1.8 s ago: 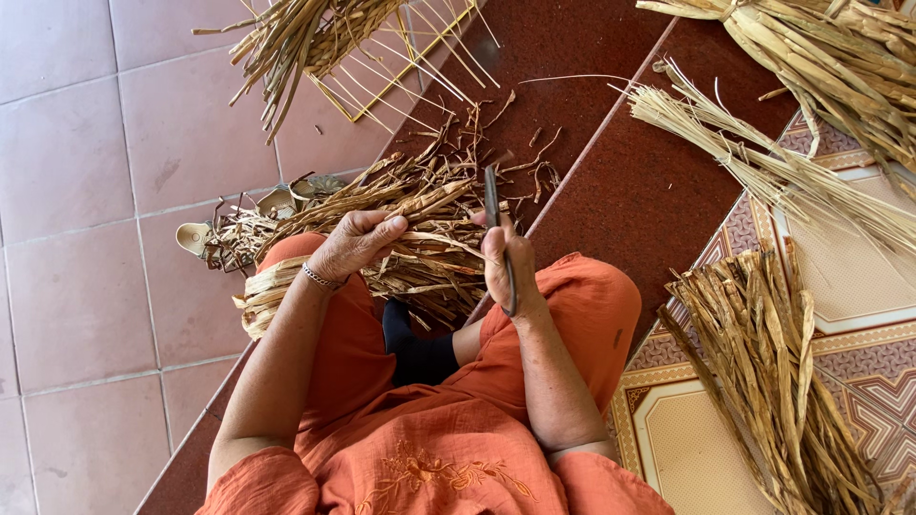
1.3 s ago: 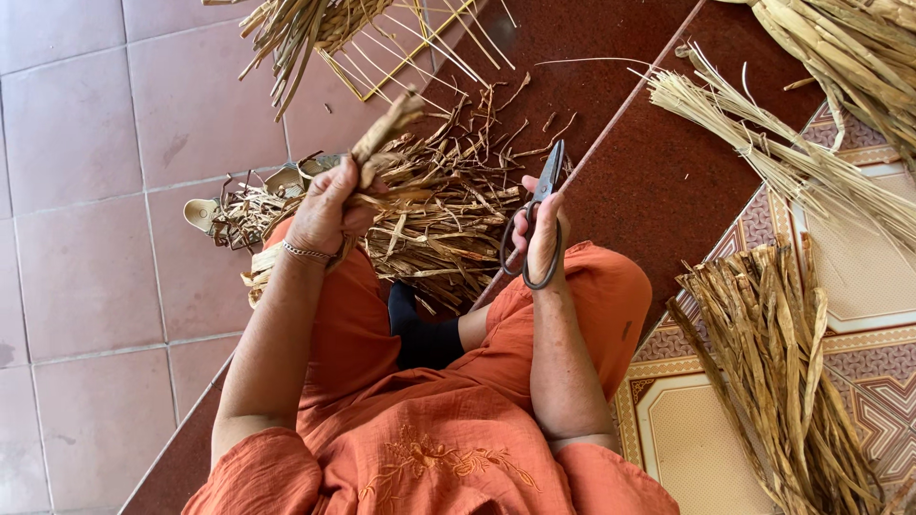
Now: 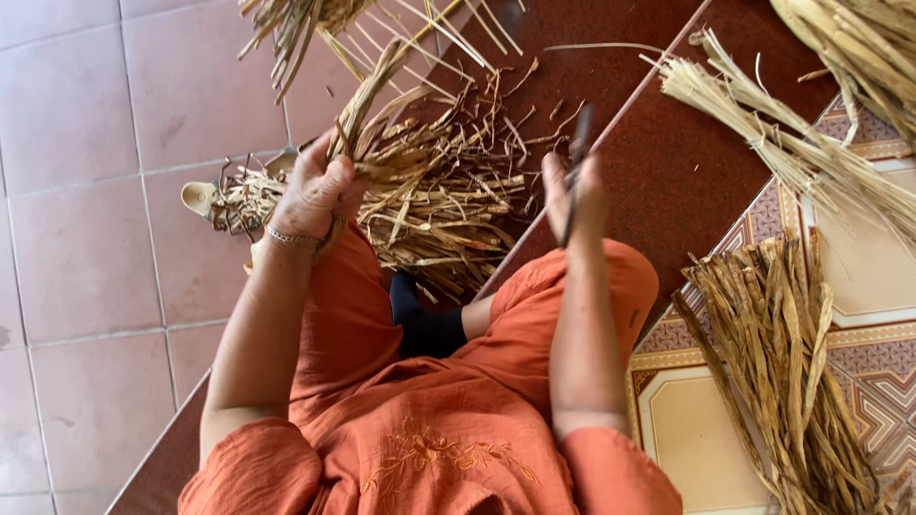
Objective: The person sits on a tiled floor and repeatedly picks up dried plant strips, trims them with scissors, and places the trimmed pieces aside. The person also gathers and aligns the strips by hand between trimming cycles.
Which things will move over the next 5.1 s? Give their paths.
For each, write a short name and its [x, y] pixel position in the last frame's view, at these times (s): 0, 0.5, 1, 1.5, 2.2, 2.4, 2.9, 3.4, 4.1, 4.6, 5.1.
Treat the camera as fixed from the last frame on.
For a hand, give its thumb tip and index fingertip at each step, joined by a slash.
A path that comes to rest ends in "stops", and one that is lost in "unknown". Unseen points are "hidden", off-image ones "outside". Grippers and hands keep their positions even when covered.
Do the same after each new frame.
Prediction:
black scissors: [575, 172] [621, 179] [627, 190] stops
small bunch of dried plant strips: [348, 139] [251, 175] [500, 136] [736, 99] [787, 415] [787, 415] hidden hidden hidden hidden hidden
gathered bunch of dried plant strips: hidden hidden hidden hidden hidden hidden hidden hidden hidden [436, 250] [469, 229]
left hand: [350, 160]/[367, 145] [277, 47]/[265, 63] unknown
right hand: [551, 157]/[564, 155] [621, 185]/[641, 163] [516, 153]/[539, 104] [588, 144]/[593, 138] outside outside outside [852, 407]/[782, 383] [659, 258]/[649, 266] [478, 199]/[448, 205] [509, 134]/[495, 136]

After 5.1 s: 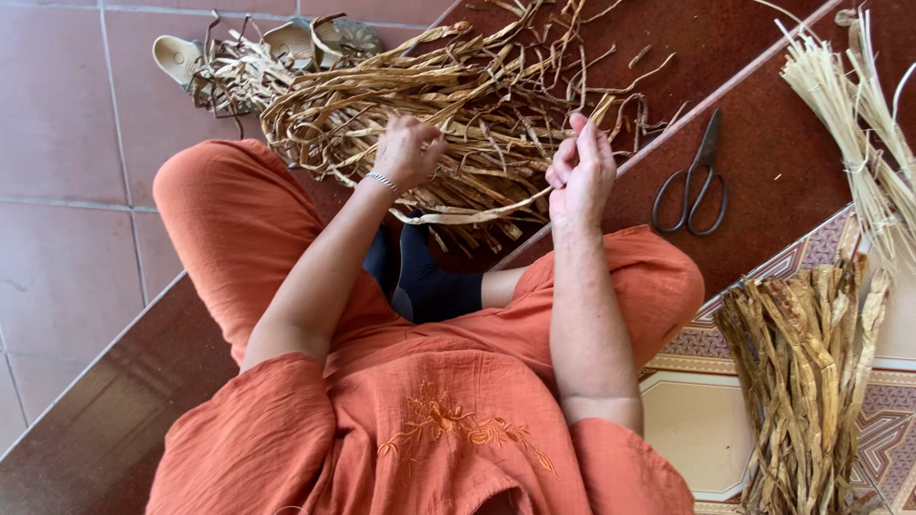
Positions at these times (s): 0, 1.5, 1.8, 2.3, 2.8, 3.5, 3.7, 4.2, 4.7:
gathered bunch of dried plant strips: [515, 205] [519, 175] [523, 181] [609, 199] [583, 200] [592, 191] [584, 204] [554, 193] [549, 183]
left hand: [460, 143]/[449, 138] [484, 204]/[489, 203] [493, 210]/[494, 195] [426, 228]/[430, 196] [414, 73]/[387, 5] [489, 95]/[473, 97] [457, 143]/[435, 125] [498, 154]/[501, 154] [510, 155]/[516, 147]
right hand: [595, 107]/[575, 103] [554, 121]/[534, 116] [575, 120]/[550, 117] [779, 167]/[739, 150] [653, 128]/[626, 133] [642, 122]/[620, 123] [640, 126]/[620, 126] [562, 145]/[548, 138] [537, 142]/[537, 147]

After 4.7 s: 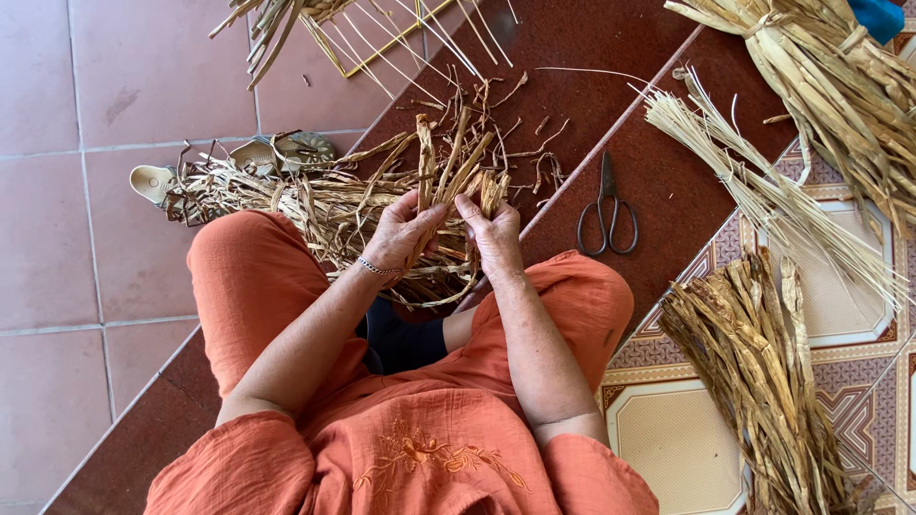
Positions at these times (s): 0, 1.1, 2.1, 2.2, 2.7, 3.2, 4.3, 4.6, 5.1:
gathered bunch of dried plant strips: [475, 222] [485, 224] [464, 232] [464, 232] [512, 233] [542, 212] [523, 239] [482, 239] [580, 266]
left hand: [441, 206]/[446, 200] [433, 204]/[428, 208] [447, 203]/[456, 227] [446, 206]/[457, 227] [449, 250]/[449, 241] [396, 235]/[391, 225] [346, 175]/[342, 173] [437, 205]/[437, 206] [391, 273]/[402, 256]
right hand: [457, 189]/[460, 194] [507, 168]/[495, 172] [448, 193]/[438, 184] [451, 198]/[432, 190] [578, 178]/[559, 187] [669, 180]/[648, 179] [559, 179]/[542, 184] [485, 186]/[475, 186] [719, 217]/[720, 212]

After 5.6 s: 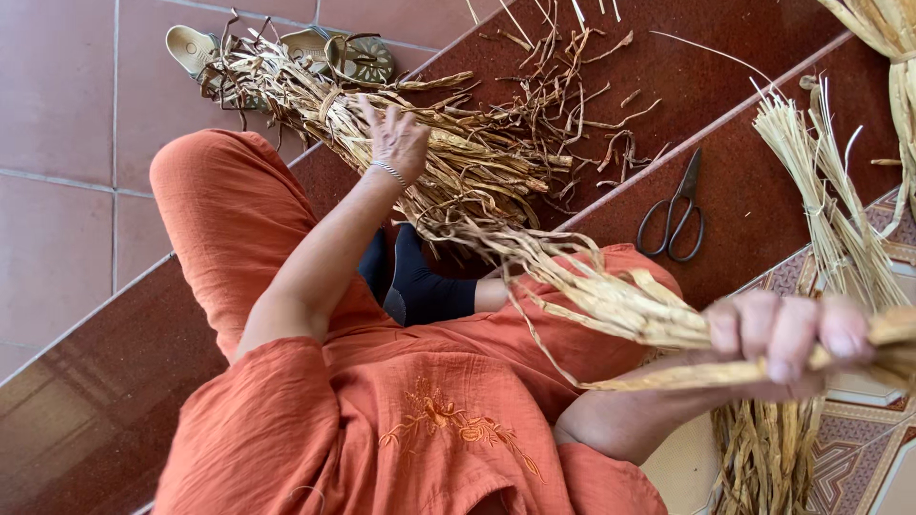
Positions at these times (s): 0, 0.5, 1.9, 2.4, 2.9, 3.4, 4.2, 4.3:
gathered bunch of dried plant strips: [673, 322] [578, 236] [753, 290] [667, 254] [586, 220] [509, 188] [483, 180] [504, 176]
left hand: [418, 145]/[419, 144] [461, 140]/[455, 142] [445, 179]/[454, 168] [431, 136]/[428, 141] [438, 108]/[429, 105] [436, 118]/[440, 114] [467, 162]/[461, 153] [438, 166]/[449, 118]
right hand: [845, 342]/[837, 352] [636, 197]/[617, 201] outside/[905, 418] unknown

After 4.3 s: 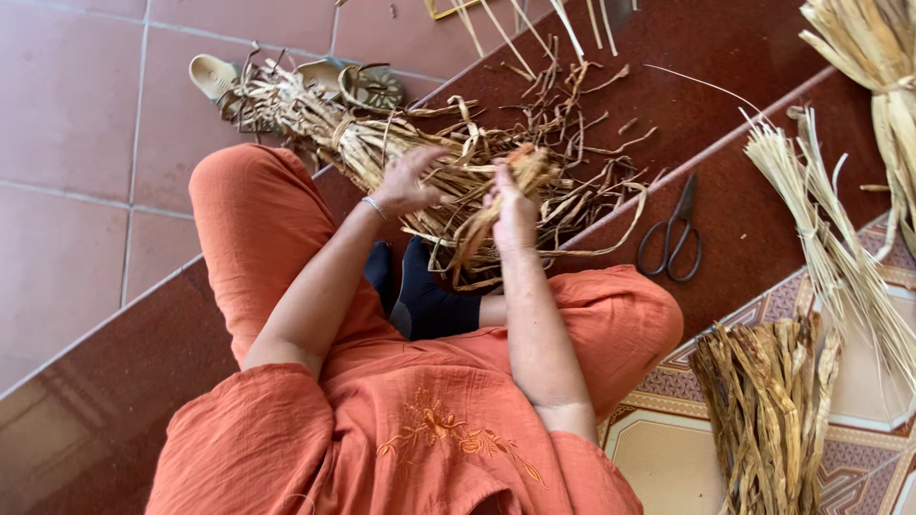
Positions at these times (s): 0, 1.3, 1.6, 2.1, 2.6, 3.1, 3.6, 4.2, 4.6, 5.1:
gathered bunch of dried plant strips: [501, 200] [625, 248] [643, 240] [631, 269] [622, 254] [583, 239] [590, 243] [589, 249] [614, 260] [624, 261]
tied bundle of dried strips with curly ends: [379, 154] [395, 185] [393, 176] [402, 201] [420, 201] stops
left hand: [439, 190]/[451, 145] [376, 206]/[355, 137] [369, 195]/[356, 126] [337, 169]/[326, 142] [508, 152]/[491, 145] [558, 216]/[568, 199] [522, 259]/[527, 251] [502, 279]/[506, 276] [472, 295]/[462, 295] [460, 182]/[474, 173]
right hand: [499, 146]/[492, 146] [675, 214]/[672, 207] [714, 206]/[704, 201] [668, 238]/[679, 229] [661, 219]/[660, 210] [610, 197]/[590, 185] [628, 208]/[619, 201] [626, 218]/[618, 205] [691, 232]/[673, 223] [684, 234]/[664, 231]

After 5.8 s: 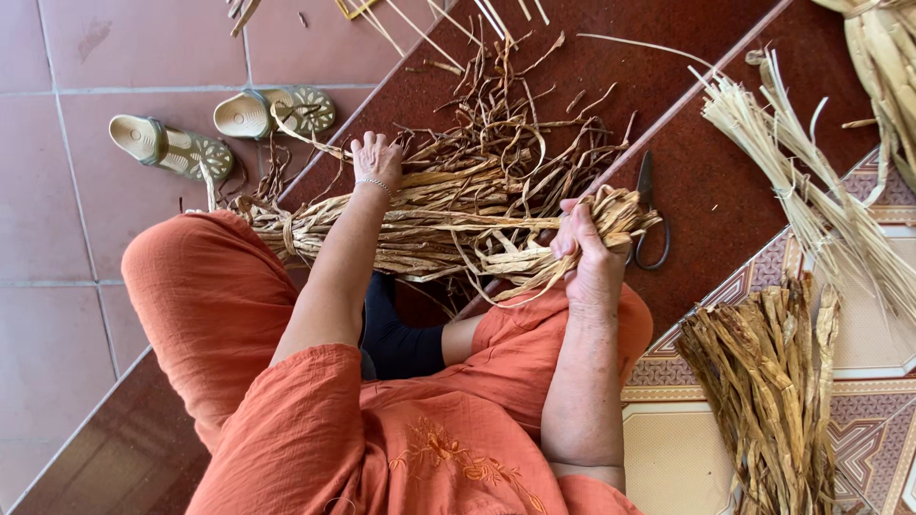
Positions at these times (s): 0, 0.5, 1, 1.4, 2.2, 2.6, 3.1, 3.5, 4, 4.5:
gathered bunch of dried plant strips: [565, 243] [560, 245] [524, 250] [537, 253] [493, 251] [461, 258] [422, 285] [423, 305] [426, 314] [414, 316]
left hand: [398, 156]/[401, 149] [385, 161]/[377, 158] [453, 278]/[463, 268] [445, 290]/[453, 278] [488, 253]/[497, 228] [460, 293]/[467, 236] [446, 300]/[452, 294] [459, 323]/[457, 315] [458, 333]/[450, 330] [469, 306]/[473, 303]
right hand: [583, 206]/[568, 207] [576, 204]/[568, 201] [555, 203]/[532, 188] [577, 203]/[562, 184] [485, 224]/[474, 185] [449, 256]/[451, 186] [407, 317]/[429, 199] [391, 295]/[390, 275] [411, 283]/[399, 259] [376, 361]/[371, 280]

